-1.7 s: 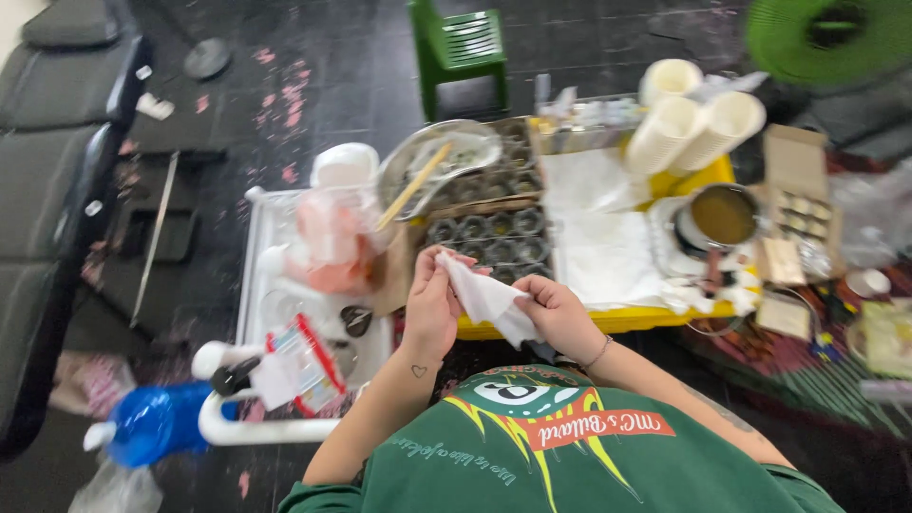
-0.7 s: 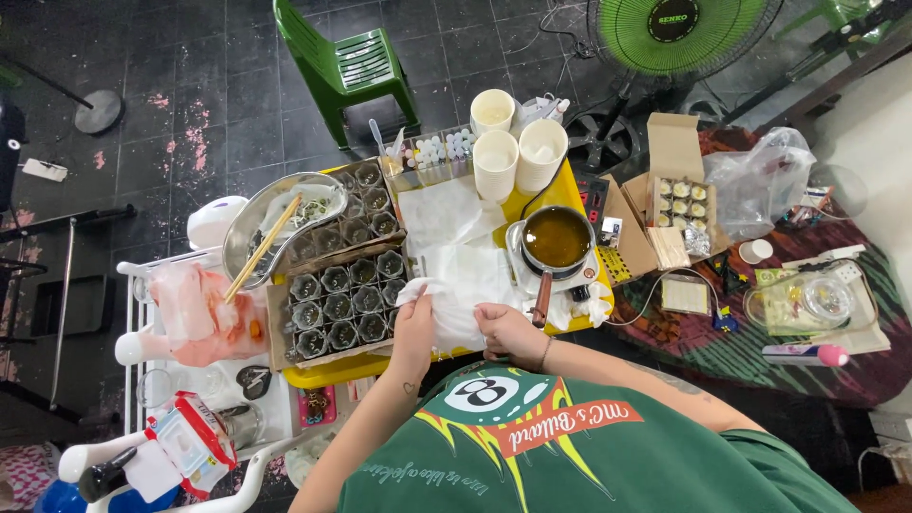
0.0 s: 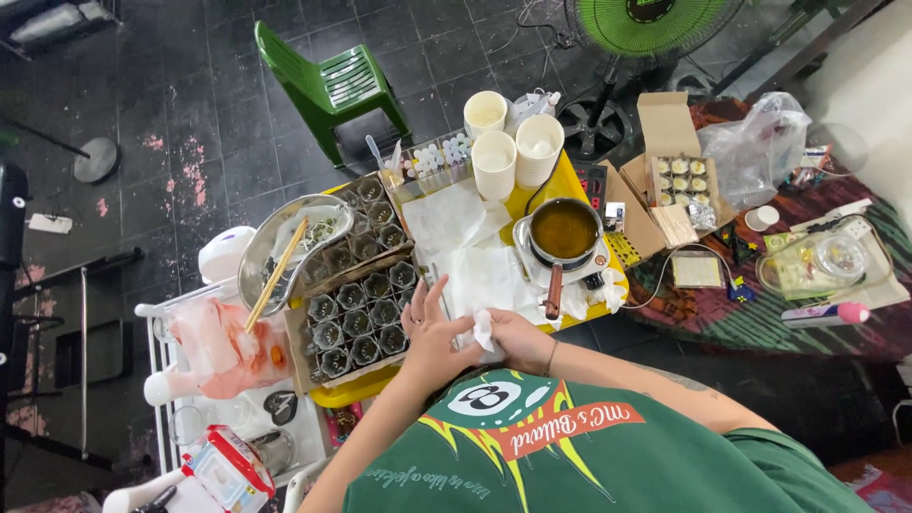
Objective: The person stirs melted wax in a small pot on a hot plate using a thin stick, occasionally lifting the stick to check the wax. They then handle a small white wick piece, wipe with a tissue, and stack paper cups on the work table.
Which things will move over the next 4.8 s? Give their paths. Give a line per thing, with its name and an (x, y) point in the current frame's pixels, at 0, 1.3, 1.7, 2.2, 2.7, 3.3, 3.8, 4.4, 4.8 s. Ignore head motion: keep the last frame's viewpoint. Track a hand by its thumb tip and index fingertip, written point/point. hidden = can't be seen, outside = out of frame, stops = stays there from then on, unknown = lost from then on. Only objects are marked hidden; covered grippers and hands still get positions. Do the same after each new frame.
small crumpled white wipe: (484, 331) (470, 317) (458, 350) (478, 351) (456, 351) (431, 351) stops
pink translucent plastic bag: (228, 346) (228, 346) (228, 346) (228, 346) (228, 346) (228, 346) (228, 346) (239, 320) (251, 316)
left hand: (473, 343)/(473, 322) (460, 398)/(465, 339) (449, 337)/(451, 295) (480, 352)/(477, 318) (438, 358)/(447, 350) (360, 392)/(359, 384) (238, 382)/(221, 375) (233, 319)/(235, 313) (255, 324)/(252, 325)
right hand: (478, 320)/(465, 321) (466, 307)/(463, 331) (452, 338)/(449, 356) (484, 321)/(462, 321) (495, 349)/(494, 345) (484, 336)/(476, 340) (483, 330)/(475, 334) (488, 348)/(481, 350) (480, 346)/(472, 346)

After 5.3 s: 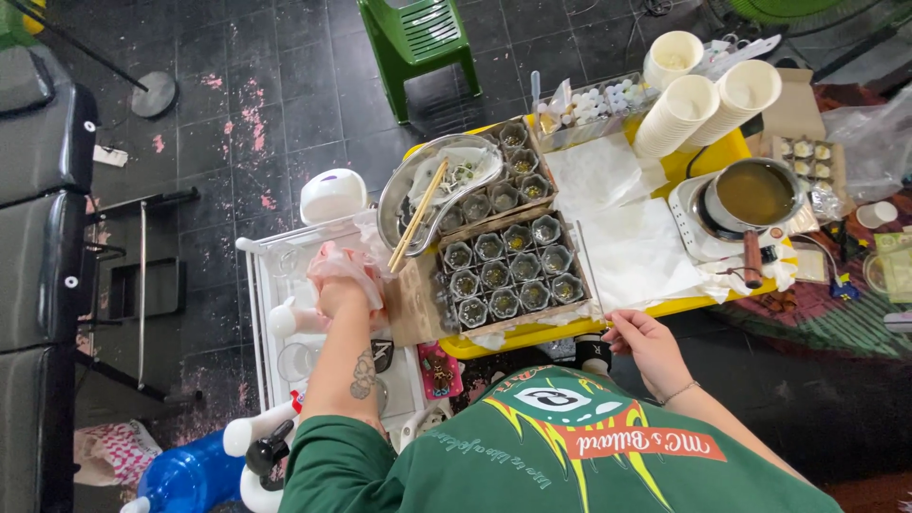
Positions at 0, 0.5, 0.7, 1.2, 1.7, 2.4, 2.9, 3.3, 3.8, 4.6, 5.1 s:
large white paper tissue: hidden (345, 265) (343, 264) (683, 251) (765, 282) (854, 323) (812, 372) (722, 358) (741, 357) (714, 391) (753, 388)
white spray bottle: (292, 319) (292, 319) (292, 319) (292, 319) (292, 319) (292, 319) (292, 319) (289, 312) (282, 314) (360, 314) (614, 221)
left hand: (353, 286)/(346, 286) (341, 279)/(332, 277) (316, 257)/(308, 263) (630, 269)/(626, 265) (735, 277)/(713, 254) (593, 280)/(592, 271) (426, 293)/(414, 280) (299, 319)/(255, 304) (282, 307)/(240, 302) (324, 303)/(258, 295) (636, 212)/(594, 179)
right hand: (620, 318)/(608, 319) (618, 320)/(604, 317) (621, 323)/(605, 317) (803, 310)/(734, 219) (809, 272)/(776, 262) (846, 231)/(812, 234) (753, 283)/(731, 281) (696, 283)/(687, 292) (713, 292)/(699, 294) (683, 326)/(674, 337) (724, 327)/(716, 346)

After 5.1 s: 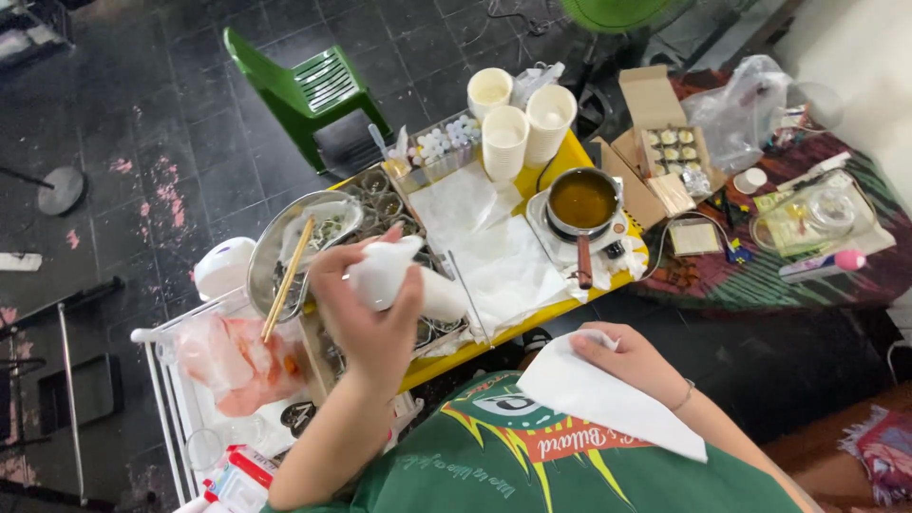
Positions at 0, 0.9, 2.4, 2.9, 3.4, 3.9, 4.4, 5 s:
large white paper tissue: (606, 395) (620, 297) (601, 297) (598, 297) (598, 299) (598, 297) (596, 299) (592, 303)
white spray bottle: (403, 281) (533, 245) (527, 246) stops
left hand: (416, 270)/(359, 252) (558, 236)/(520, 223) (556, 259)/(524, 230) stops
right hand: (571, 341)/(572, 359) (614, 262)/(622, 253) (596, 246)/(619, 234) (596, 248)/(619, 236) (601, 245)/(614, 238) (597, 247)/(618, 236) (596, 246)/(618, 236) (611, 255)/(606, 265)

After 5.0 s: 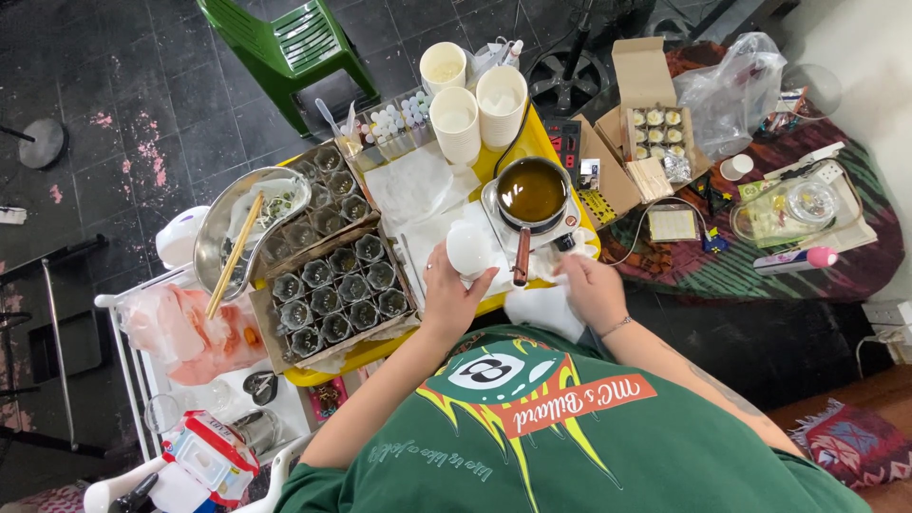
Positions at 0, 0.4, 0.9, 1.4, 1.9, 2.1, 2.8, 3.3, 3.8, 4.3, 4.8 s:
large white paper tissue: (546, 309) (540, 316) (599, 314) (635, 278) (637, 254) (643, 240) (661, 275) (626, 319) (627, 312) (607, 347) (589, 349)
white paper cup: (453, 110) (453, 110) (453, 110) (453, 110) (453, 110) (453, 110) (453, 110) (453, 110) (453, 110) (445, 116) (436, 102)
left hand: (494, 273)/(464, 238) (495, 277)/(464, 240) (493, 278)/(460, 242) (490, 277)/(458, 241) (490, 277)/(457, 244) (489, 278)/(461, 246) (495, 277)/(462, 247) (489, 279)/(442, 246) (422, 217)/(391, 192) (473, 143)/(438, 87) (472, 123)/(429, 72)
right hand: (569, 262)/(565, 270) (530, 268)/(506, 281) (595, 253)/(575, 263) (627, 209)/(609, 221) (636, 190)/(626, 213) (636, 178)/(623, 198) (659, 202)/(642, 224) (583, 288)/(582, 294) (595, 289)/(592, 282) (594, 312)/(591, 302) (579, 315)/(576, 304)

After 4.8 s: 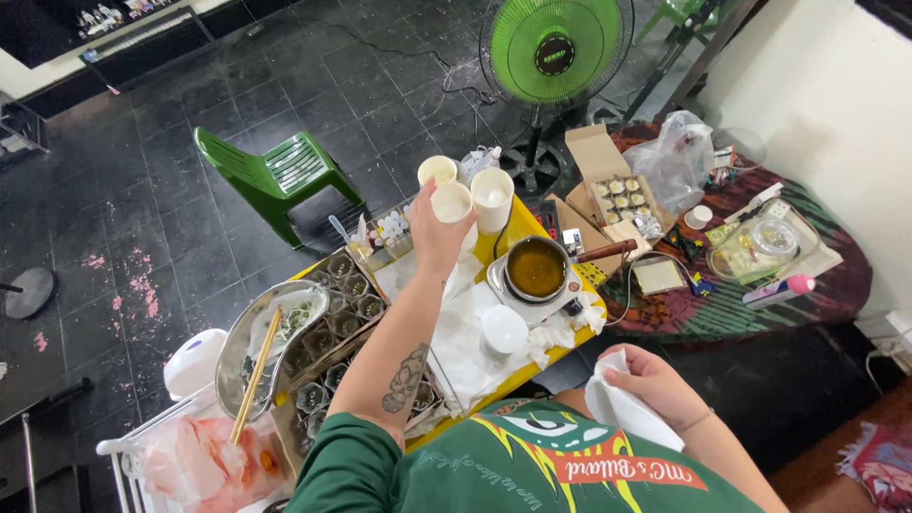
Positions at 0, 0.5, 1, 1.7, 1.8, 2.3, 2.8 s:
large white paper tissue: (627, 405) (570, 369) (546, 380) (539, 380) (538, 383) (529, 386) (526, 388)
white paper cup: (452, 204) (420, 260) (437, 361) (457, 371) (454, 373) (448, 354) (452, 321)
left hand: (474, 214)/(431, 179) (446, 268)/(394, 235) (465, 365)/(414, 337) (479, 367)/(423, 352) (478, 369)/(421, 355) (468, 348)/(412, 337) (469, 322)/(420, 301)
right hand: (609, 372)/(602, 361) (532, 374)/(529, 307) (512, 375)/(491, 307) (503, 368)/(482, 301) (503, 365)/(481, 302) (500, 371)/(479, 309) (501, 377)/(479, 318)

